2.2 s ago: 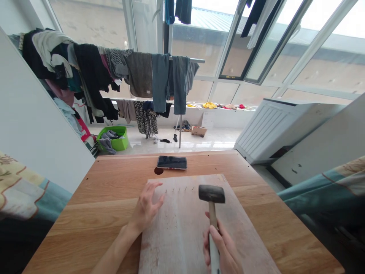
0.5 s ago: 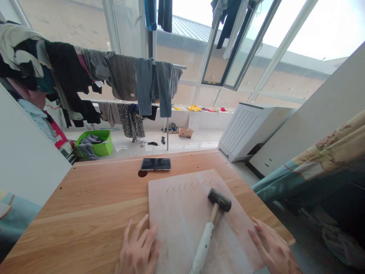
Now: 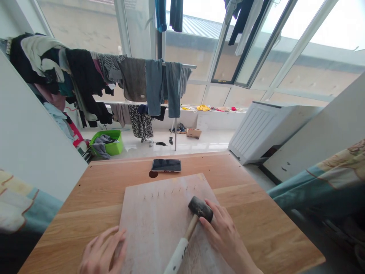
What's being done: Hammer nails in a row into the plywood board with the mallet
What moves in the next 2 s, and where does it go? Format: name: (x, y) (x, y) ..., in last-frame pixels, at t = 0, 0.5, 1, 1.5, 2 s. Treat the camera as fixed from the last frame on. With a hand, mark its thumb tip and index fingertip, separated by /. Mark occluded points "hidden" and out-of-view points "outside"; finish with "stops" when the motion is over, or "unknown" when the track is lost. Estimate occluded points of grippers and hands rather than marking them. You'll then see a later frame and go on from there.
left hand: (124, 247)/(127, 234) (147, 196)/(149, 192) (152, 194)/(155, 191) (158, 193)/(162, 191) (163, 193)/(168, 191)
right hand: (205, 217)/(203, 202) (210, 190)/(206, 184) (189, 184)/(184, 187) (187, 186)/(186, 193) (180, 186)/(178, 195)

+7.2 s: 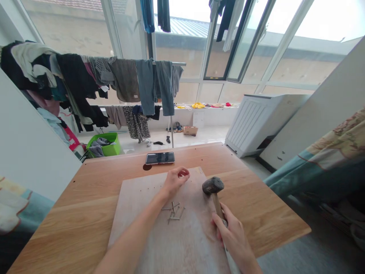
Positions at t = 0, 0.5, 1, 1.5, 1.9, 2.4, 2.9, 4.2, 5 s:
rubber mallet with white handle: (220, 215) (221, 216) (221, 209) (209, 205) (208, 206) (211, 208) (212, 209) (210, 208) (198, 207)
left hand: (189, 178)/(190, 177) (190, 181)/(193, 180) (191, 181)/(194, 176) (191, 181)/(195, 173) (190, 181)/(195, 175) (189, 186)/(189, 179) (179, 203)/(184, 204) (183, 181)/(185, 178) (183, 182)/(186, 175)
right hand: (213, 212)/(211, 205) (212, 211)/(211, 206) (209, 194)/(211, 201) (199, 190)/(197, 189) (197, 191)/(196, 193) (203, 192)/(204, 199) (205, 191)/(206, 199) (203, 193)/(203, 200) (189, 194)/(185, 192)

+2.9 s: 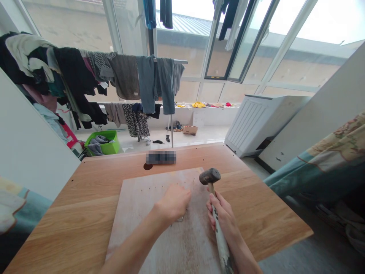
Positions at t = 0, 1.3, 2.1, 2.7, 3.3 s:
rubber mallet with white handle: (215, 210) (213, 209) (201, 208) (203, 208) (212, 218)
left hand: (181, 204)/(186, 204) (185, 181)/(187, 179) (184, 183)/(187, 175) (185, 186)/(186, 177) (178, 212)/(183, 208)
right hand: (208, 193)/(209, 200) (207, 194)/(206, 201) (192, 195)/(188, 193) (196, 194)/(193, 191) (202, 207)/(201, 209)

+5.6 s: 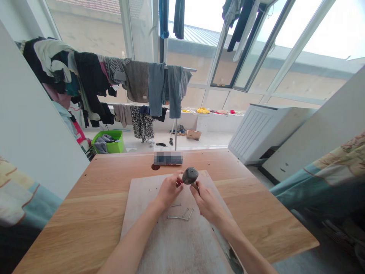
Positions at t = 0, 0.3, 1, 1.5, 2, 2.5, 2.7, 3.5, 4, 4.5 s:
rubber mallet with white handle: (205, 207) (208, 212) (216, 223) (215, 221) (202, 206) (201, 207) (200, 208) (202, 209) (217, 219) (216, 218)
steel nail: (176, 205) (176, 205) (184, 190) (177, 183) stops
left hand: (182, 185)/(187, 175) (181, 185)/(187, 176) (178, 198)/(184, 200) (177, 185)/(179, 185) (177, 184)/(180, 180) (177, 184)/(180, 179) (176, 185)/(181, 180) (177, 185)/(180, 179) (186, 213)/(191, 210) (175, 202)/(186, 202)

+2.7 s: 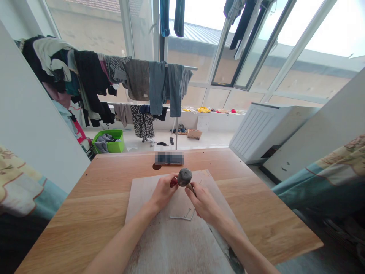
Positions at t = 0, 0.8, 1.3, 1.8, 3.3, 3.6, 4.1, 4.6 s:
rubber mallet with white handle: (202, 209) (204, 210) (219, 220) (219, 219) (218, 218) (218, 218) (214, 214) (194, 208)
steel nail: hidden hidden hidden (188, 192) (171, 182) stops
left hand: (178, 185)/(182, 180) (179, 185)/(182, 179) (188, 214)/(193, 210) (177, 203)/(188, 202) (171, 184)/(172, 183) (171, 185)/(172, 183) (169, 186)/(173, 183) (168, 187)/(171, 184)
right hand: (187, 188)/(186, 193) (189, 190)/(189, 197) (205, 203)/(202, 209) (206, 203)/(202, 209) (206, 204)/(203, 210) (206, 203)/(203, 210) (200, 198)/(199, 206) (177, 188)/(176, 193)

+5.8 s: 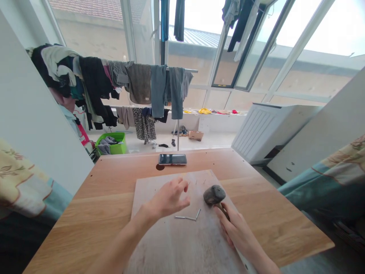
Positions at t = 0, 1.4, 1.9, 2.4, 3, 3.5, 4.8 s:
rubber mallet with white handle: (228, 221) (227, 221) (210, 211) (191, 207) (196, 211) (212, 223) (202, 215)
steel nail: (198, 215) (169, 185) stops
steel nail: (180, 218) (180, 218) (180, 218) (180, 218) (180, 218) (180, 216) (163, 184)
left hand: (186, 197)/(186, 195) (168, 185)/(169, 186) (166, 186)/(170, 182) (165, 187)/(168, 185) (169, 190)/(170, 183) (173, 216)/(174, 218) (161, 187)/(165, 182)
right hand: (215, 207)/(212, 214) (215, 207)/(212, 212) (195, 194)/(196, 203) (175, 191)/(175, 196) (183, 196)/(183, 203) (199, 210)/(196, 214) (187, 198)/(188, 207)

